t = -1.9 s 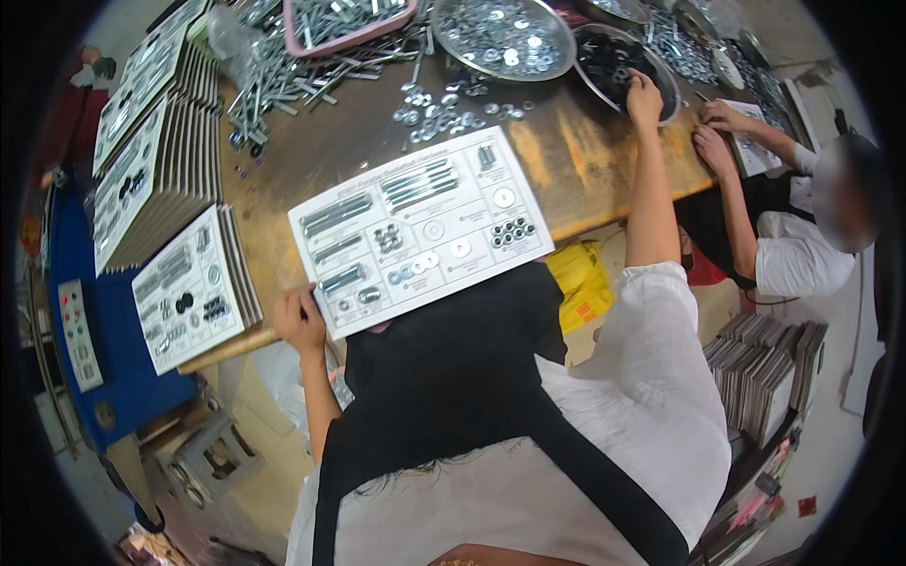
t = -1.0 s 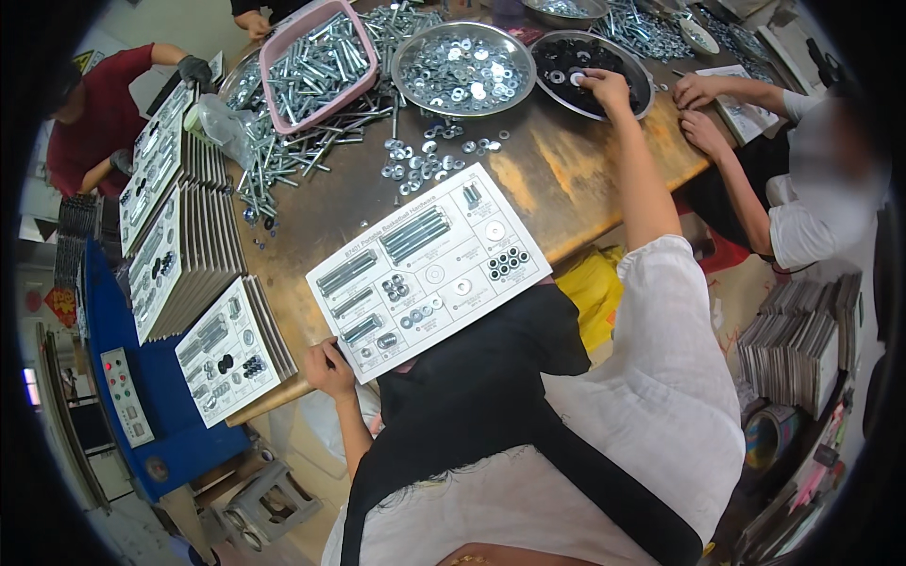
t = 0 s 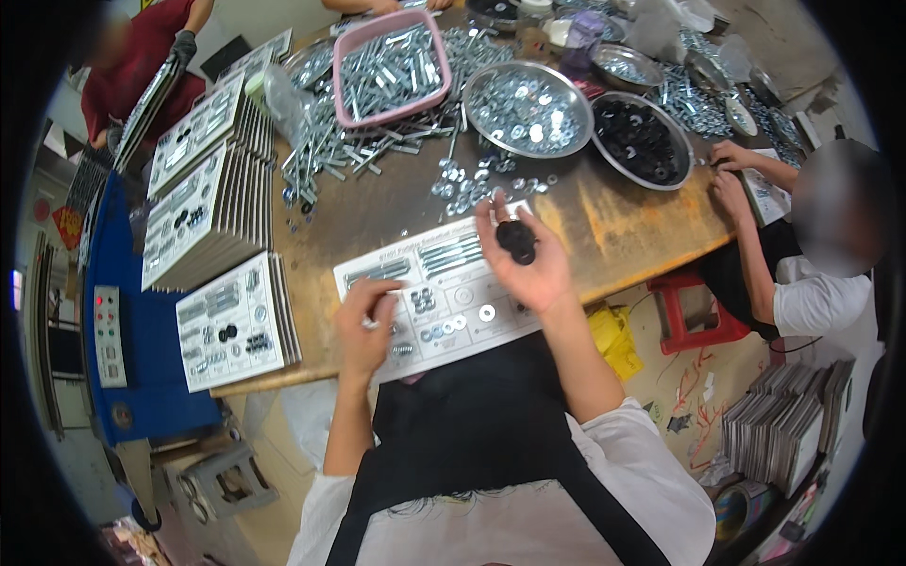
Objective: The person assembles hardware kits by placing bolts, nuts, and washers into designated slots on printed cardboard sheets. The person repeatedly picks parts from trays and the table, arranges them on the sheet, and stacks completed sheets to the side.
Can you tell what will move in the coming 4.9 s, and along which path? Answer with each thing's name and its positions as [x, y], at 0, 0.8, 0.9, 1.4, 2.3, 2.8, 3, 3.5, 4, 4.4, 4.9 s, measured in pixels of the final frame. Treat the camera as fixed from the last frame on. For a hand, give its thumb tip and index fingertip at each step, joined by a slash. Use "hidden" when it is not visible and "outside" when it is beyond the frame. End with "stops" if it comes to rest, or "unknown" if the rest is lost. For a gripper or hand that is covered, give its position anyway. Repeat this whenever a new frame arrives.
handful of black washers: [515, 241] [429, 333] [423, 333] [419, 320] [420, 366] [430, 354] [434, 362] [448, 375] [447, 337] [427, 342] [436, 376]
small stack of black washers: hidden hidden hidden hidden hidden hidden [383, 335] [475, 287] stops
left hand: [391, 295]/[397, 286] [417, 341]/[426, 316] [412, 338]/[416, 311] [421, 332]/[414, 288] [418, 388]/[420, 328] [420, 362]/[415, 334] [390, 355]/[392, 316] [468, 298]/[476, 278] [442, 349]/[435, 322] [420, 359]/[413, 326] [453, 304]/[455, 285]
right hand: [521, 211]/[497, 197] [412, 284]/[373, 296] [413, 287]/[376, 300] [416, 290]/[391, 284] [427, 386]/[420, 377] [430, 371]/[415, 339] [440, 390]/[419, 360] [453, 397]/[435, 374] [441, 359]/[434, 330] [425, 358]/[414, 344] [441, 399]/[421, 383]

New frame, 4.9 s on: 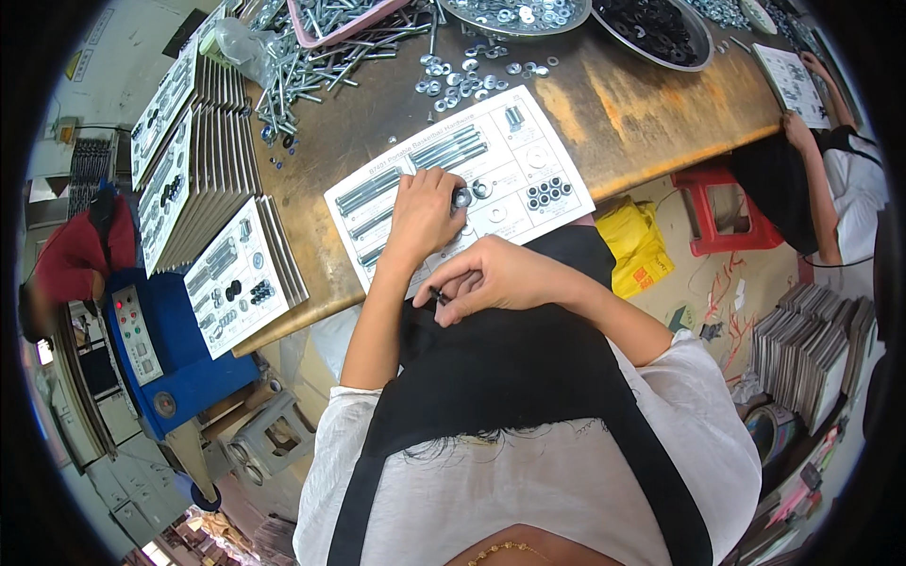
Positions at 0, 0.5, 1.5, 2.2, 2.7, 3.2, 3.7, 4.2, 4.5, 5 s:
printed cardboard hardware sheet: [459, 192] [459, 192] [458, 196] [309, 234] [241, 274] [256, 259] [224, 283] stops
printed cardboard hardware sheet: [791, 86] [791, 86] [791, 86] [791, 86] [791, 86] [791, 86] [704, 127] [696, 123] [662, 139] [542, 187]
small stack of black washers: [462, 198] [219, 293] stops
left hand: [459, 208]/[460, 186] [411, 214]/[409, 197] [375, 295]/[363, 264] [249, 336]/[236, 311] [203, 345]/[196, 325] [207, 335]/[205, 323] [215, 341]/[212, 328] [380, 223]/[396, 206] [558, 232]/[567, 229] [468, 274]/[476, 284]
right hand: [447, 321]/[425, 304] [629, 8]/[616, 7] [561, 113]/[557, 112] [373, 122]/[373, 121] [264, 215]/[263, 214] [292, 203]/[288, 207] [760, 169]/[769, 173] [717, 157]/[714, 148] [685, 177]/[685, 165] [571, 229]/[571, 215]

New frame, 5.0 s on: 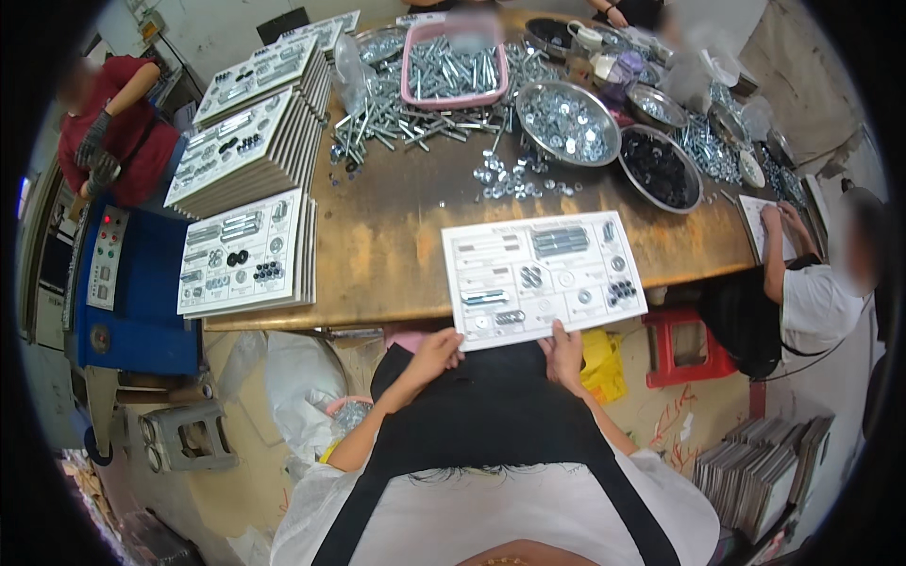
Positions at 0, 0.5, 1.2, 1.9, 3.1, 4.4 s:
printed cardboard hardware sheet: [544, 279] [478, 267] [476, 274] stops
left hand: [461, 335]/[464, 347] [381, 320]/[389, 328] [419, 203]/[424, 202] [407, 129]/[405, 128] [391, 255]/[398, 244] [403, 244]/[399, 225]
right hand: [555, 321]/[556, 311] [483, 334]/[472, 332] [519, 254]/[506, 249] [597, 234]/[589, 230] [422, 179]/[419, 170] [465, 173]/[458, 166]

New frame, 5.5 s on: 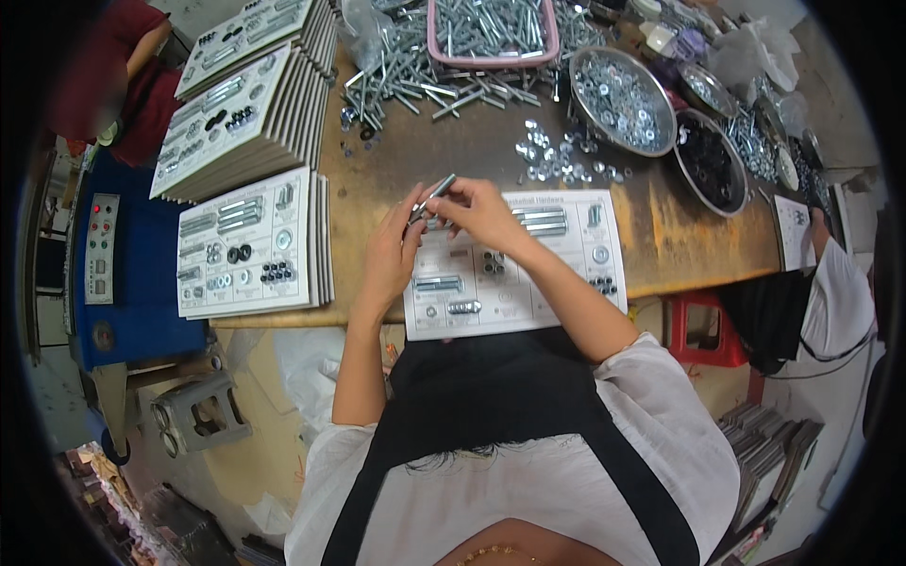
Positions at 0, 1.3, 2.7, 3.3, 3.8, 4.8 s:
silver bolt: [432, 200] [445, 256] stops
left hand: [418, 226]/[425, 198] [429, 261]/[433, 247] [373, 257]/[377, 252] [382, 265]/[384, 261] [388, 261]/[390, 257] [529, 280]/[524, 269]
right hand: [433, 206]/[428, 200] [586, 206]/[575, 198] [679, 154]/[685, 150] [663, 141]/[670, 150] [676, 137]/[672, 150] [546, 236]/[538, 231]

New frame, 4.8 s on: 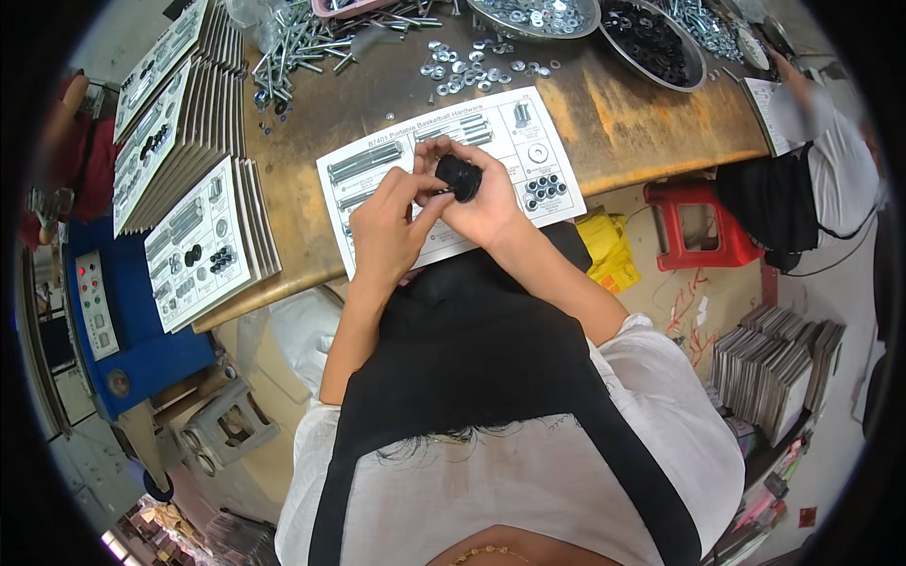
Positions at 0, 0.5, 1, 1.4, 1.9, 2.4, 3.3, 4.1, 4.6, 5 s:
handful of black washers: [459, 177] [439, 183] [437, 196] [481, 173] [554, 164] [523, 168] [515, 180] [626, 67] [660, 34] hidden
small stack of black washers: hidden hidden hidden [396, 175] [480, 176] hidden hidden [482, 178] stops
left hand: [444, 195]/[433, 184] [429, 200]/[419, 161] [425, 207]/[415, 170] [408, 196]/[398, 165] [472, 186]/[478, 165] [515, 179]/[514, 149] [497, 190]/[502, 161] [455, 195]/[456, 170] [390, 183]/[394, 166] [311, 224]/[314, 215]
right hand: [458, 145]/[445, 142] [437, 153]/[404, 136] [432, 164]/[394, 149] [478, 142]/[441, 126] [555, 135]/[530, 107] [527, 133]/[496, 113] [520, 146]/[483, 128] [549, 136]/[551, 138] [672, 29]/[650, 16] [535, 10]/[552, 9]

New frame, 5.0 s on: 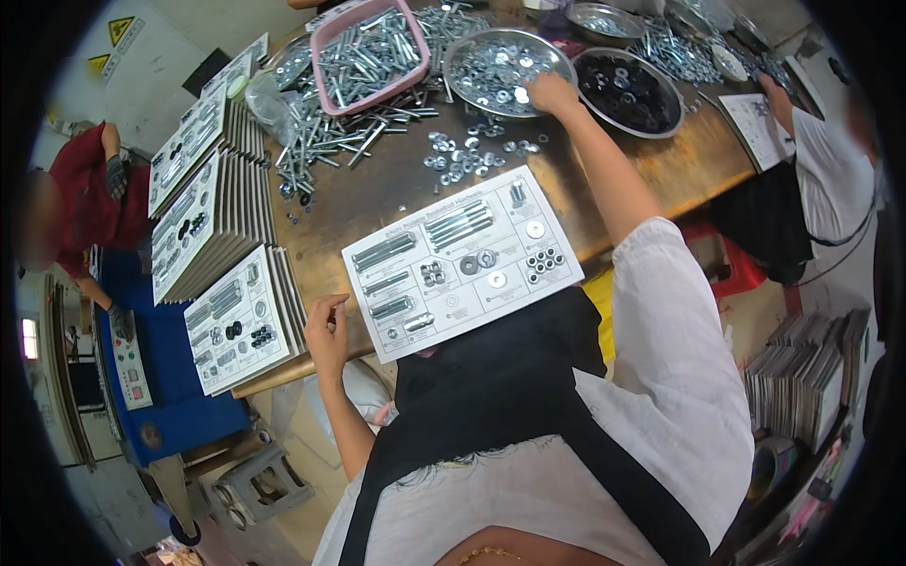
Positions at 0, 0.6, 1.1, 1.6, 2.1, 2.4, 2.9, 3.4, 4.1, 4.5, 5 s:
handful of silver washers: hidden hidden [527, 86] [537, 78] [495, 158] [443, 264] [435, 277] [429, 284] [415, 315] [443, 329] [423, 334]
left hand: [341, 307]/[344, 299] [330, 322]/[332, 315] [342, 321]/[345, 311] [353, 313]/[355, 304] [385, 300]/[381, 287] [428, 267]/[423, 252] [427, 288]/[413, 279] [442, 299]/[417, 286] [404, 339]/[420, 308] [442, 358]/[446, 327] [426, 365]/[438, 328]
right hand: [520, 85]/[536, 79] [486, 102]/[509, 106] [521, 67]/[513, 67] [535, 60]/[529, 52] [493, 138]/[482, 127] [437, 233]/[416, 224] [427, 248]/[400, 238] [426, 253]/[397, 246] [437, 276]/[413, 273] [457, 346]/[450, 339] [437, 352]/[437, 350]

